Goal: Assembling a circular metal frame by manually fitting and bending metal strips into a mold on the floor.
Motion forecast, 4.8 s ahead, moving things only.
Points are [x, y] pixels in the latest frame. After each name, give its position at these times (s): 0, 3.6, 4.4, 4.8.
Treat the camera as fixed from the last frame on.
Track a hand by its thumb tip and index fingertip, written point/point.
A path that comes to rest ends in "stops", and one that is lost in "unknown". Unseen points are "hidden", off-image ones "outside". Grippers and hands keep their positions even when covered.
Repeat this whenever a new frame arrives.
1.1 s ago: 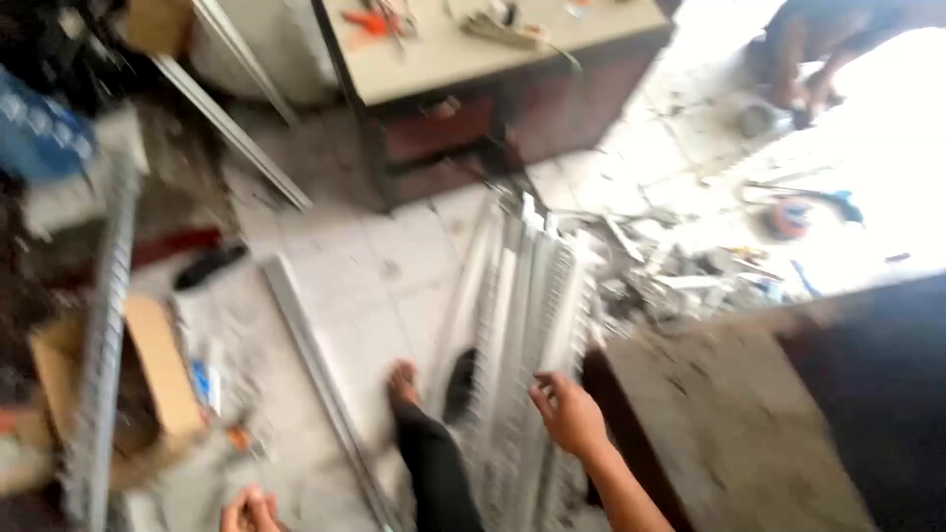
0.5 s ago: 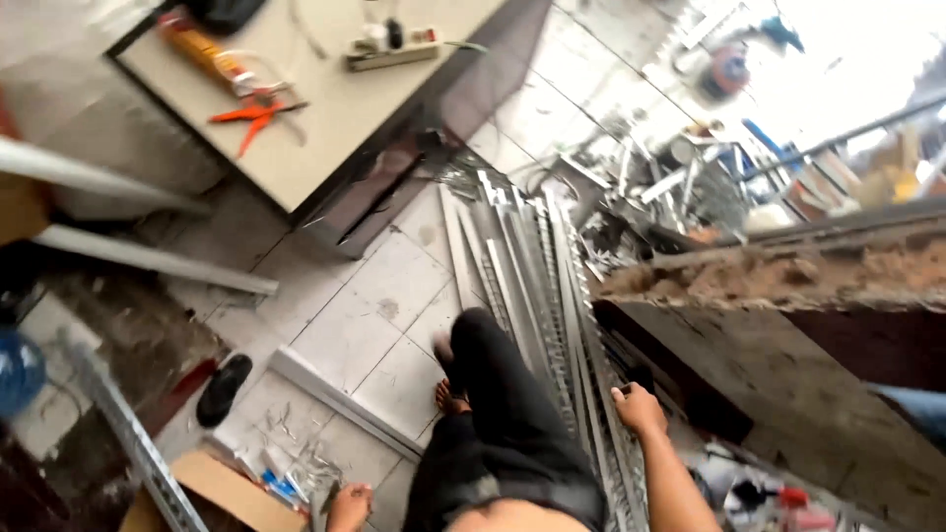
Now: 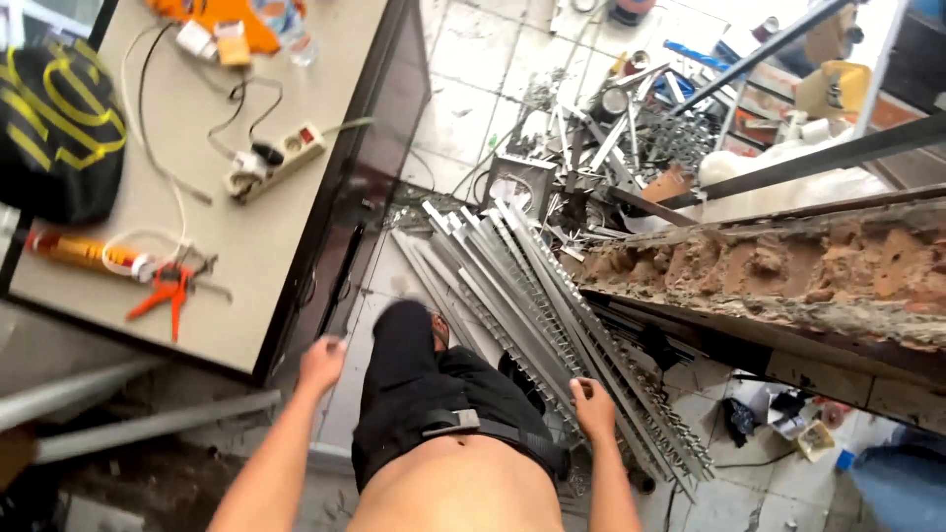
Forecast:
left hand: [344, 346]/[341, 349] outside outside outside
right hand: [574, 386]/[576, 389] outside outside outside

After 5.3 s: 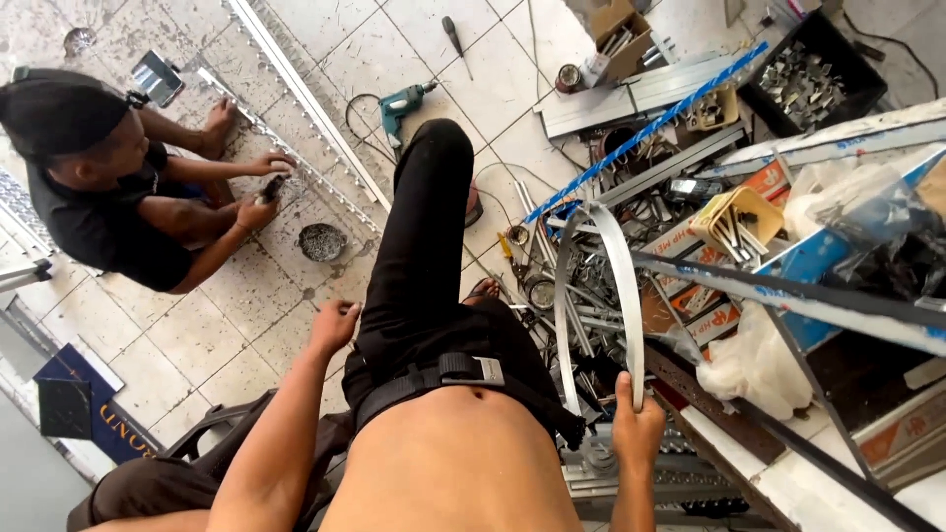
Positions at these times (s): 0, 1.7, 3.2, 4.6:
coil of silver metal strip: [600, 332] outside outside outside
left hand: [357, 304]/[352, 304] outside outside outside
right hand: [623, 375]/[618, 415] outside outside unknown

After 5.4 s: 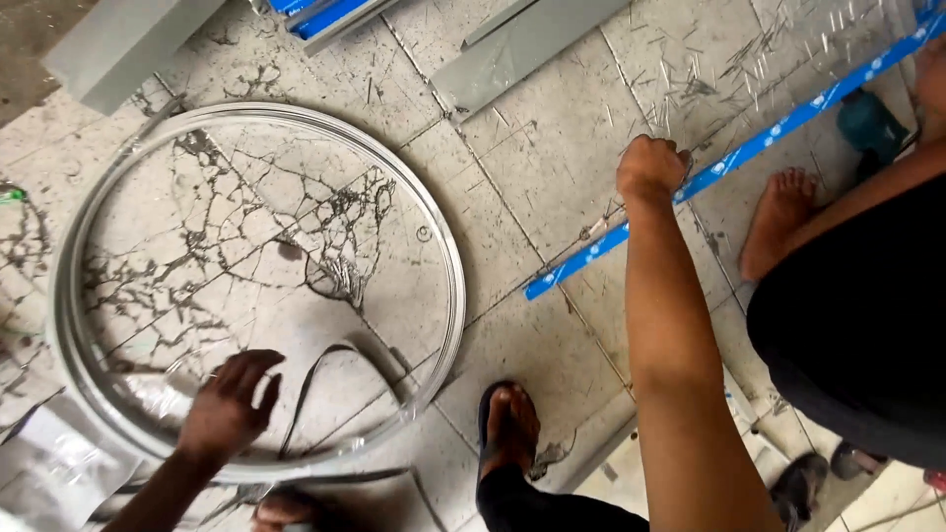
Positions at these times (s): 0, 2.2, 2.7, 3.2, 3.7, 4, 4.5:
left hand: [279, 378]/[283, 360] [261, 481]/[261, 471] [224, 410]/[218, 386] [309, 235]/[315, 192] [412, 197]/[423, 150] [416, 197]/[422, 149] [404, 198]/[415, 156]
right hand: [633, 157]/[634, 154] [761, 340]/[752, 316] [470, 235]/[470, 233] [445, 212]/[442, 212] [443, 217]/[435, 198] [446, 222]/[437, 196] [458, 274]/[459, 254]

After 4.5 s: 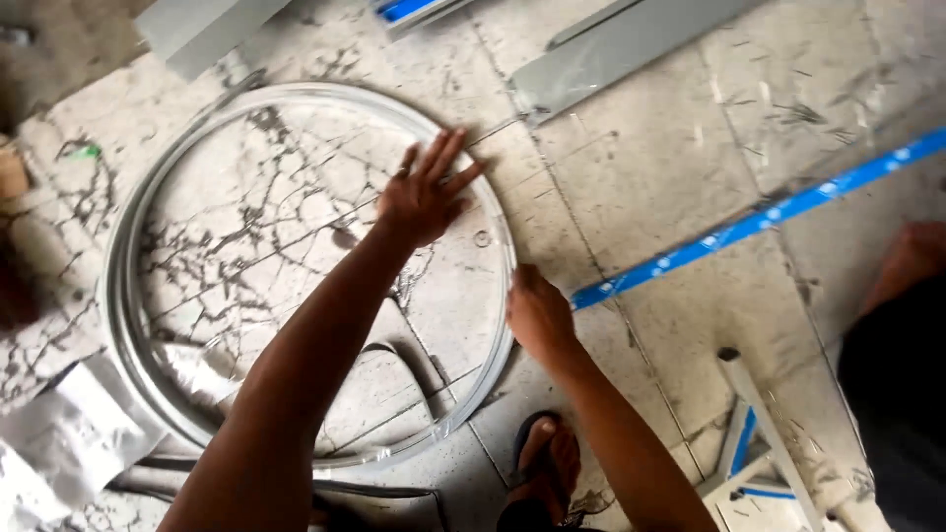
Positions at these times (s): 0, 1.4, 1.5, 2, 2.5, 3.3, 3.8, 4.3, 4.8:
thin metal pin: hidden [556, 326] [547, 313] [501, 231] hidden hidden hidden hidden [524, 281]
left hand: [465, 206]/[483, 164] [480, 237]/[485, 230] [479, 231]/[484, 222] [471, 229]/[480, 179] [465, 226]/[475, 175] [499, 229]/[495, 231] [479, 229]/[480, 234] [489, 244]/[493, 244] [478, 261]/[483, 262]
right hand: [511, 296]/[514, 274] [554, 334]/[556, 325] [550, 317]/[554, 305] [501, 230]/[502, 226] [507, 264]/[509, 261] [515, 290]/[518, 288] [517, 296]/[517, 293] [516, 298]/[517, 290] [524, 291]/[524, 284]

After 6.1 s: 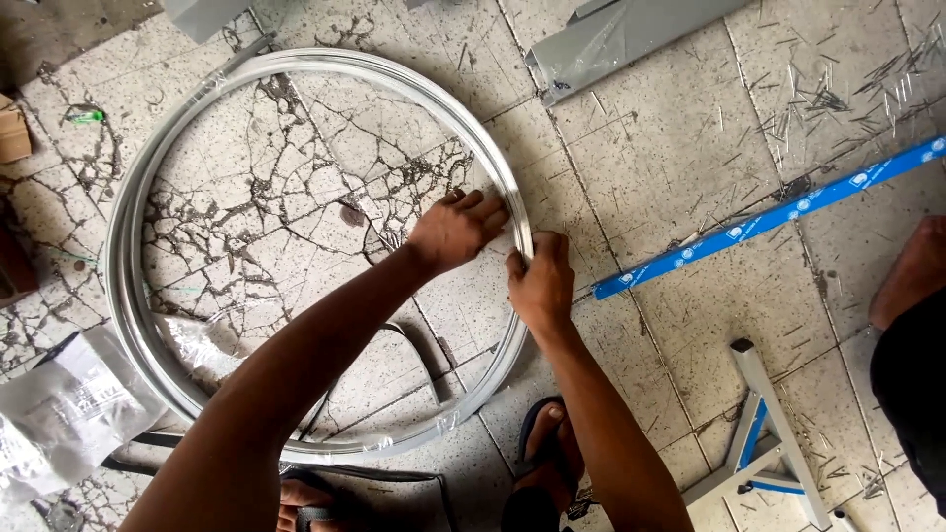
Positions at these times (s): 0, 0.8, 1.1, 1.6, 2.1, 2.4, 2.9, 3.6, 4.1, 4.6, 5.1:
coil of silver metal strip: [318, 253] [305, 260] [308, 266] [320, 280] [308, 259] [304, 256] [317, 262] [296, 247] [306, 258] [327, 273] [337, 268]
scrap of clear tape: hidden [533, 224] [540, 225] [552, 227] [551, 227] [541, 239] [544, 278] [520, 341] [596, 146] stops
thin metal pin: hidden [545, 261] hidden hidden hidden hidden hidden hidden hidden hidden [633, 267]
left hand: [496, 224]/[497, 224] [504, 225]/[506, 216] [528, 210]/[534, 197] [530, 217]/[522, 197] [509, 226]/[541, 186] [522, 187]/[526, 208] [544, 208]/[538, 226] [517, 160]/[507, 184] [509, 181]/[488, 216] [147, 174]/[111, 150] [132, 211]/[120, 173]
right hand: [514, 255]/[531, 244] [498, 265]/[529, 249] [490, 264]/[525, 251] [569, 208]/[551, 231] [544, 227]/[555, 234] [521, 244]/[530, 247] [523, 272]/[528, 281] [539, 296]/[540, 300] [623, 247]/[639, 234] [555, 253]/[559, 250] [629, 278]/[639, 264]

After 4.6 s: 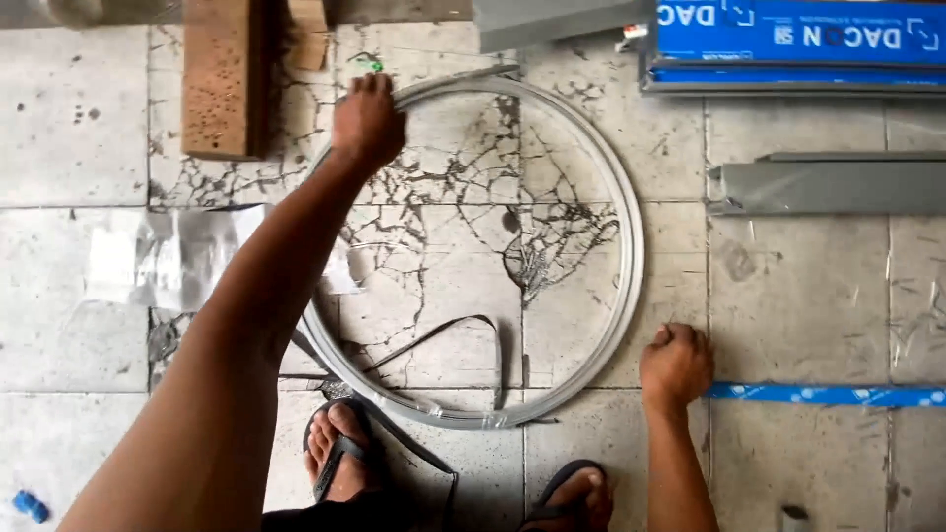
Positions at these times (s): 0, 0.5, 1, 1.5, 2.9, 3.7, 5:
coil of silver metal strip: [470, 251] [463, 251] [486, 330] [505, 340] [519, 288] stops
thin metal pin: hidden [744, 370] hidden hidden [582, 191] [586, 186] [595, 203]
left hand: [409, 117]/[396, 91] [365, 136]/[372, 107] [467, 181]/[471, 163] [539, 163]/[521, 163] [549, 149]/[534, 141] [550, 149]/[535, 147] [559, 151]/[537, 143]
right hand: [664, 329]/[668, 328] [736, 378]/[751, 370] [775, 451]/[775, 423] [649, 259]/[657, 255] [594, 201]/[597, 199] [593, 190]/[598, 191] [598, 215]/[599, 206]

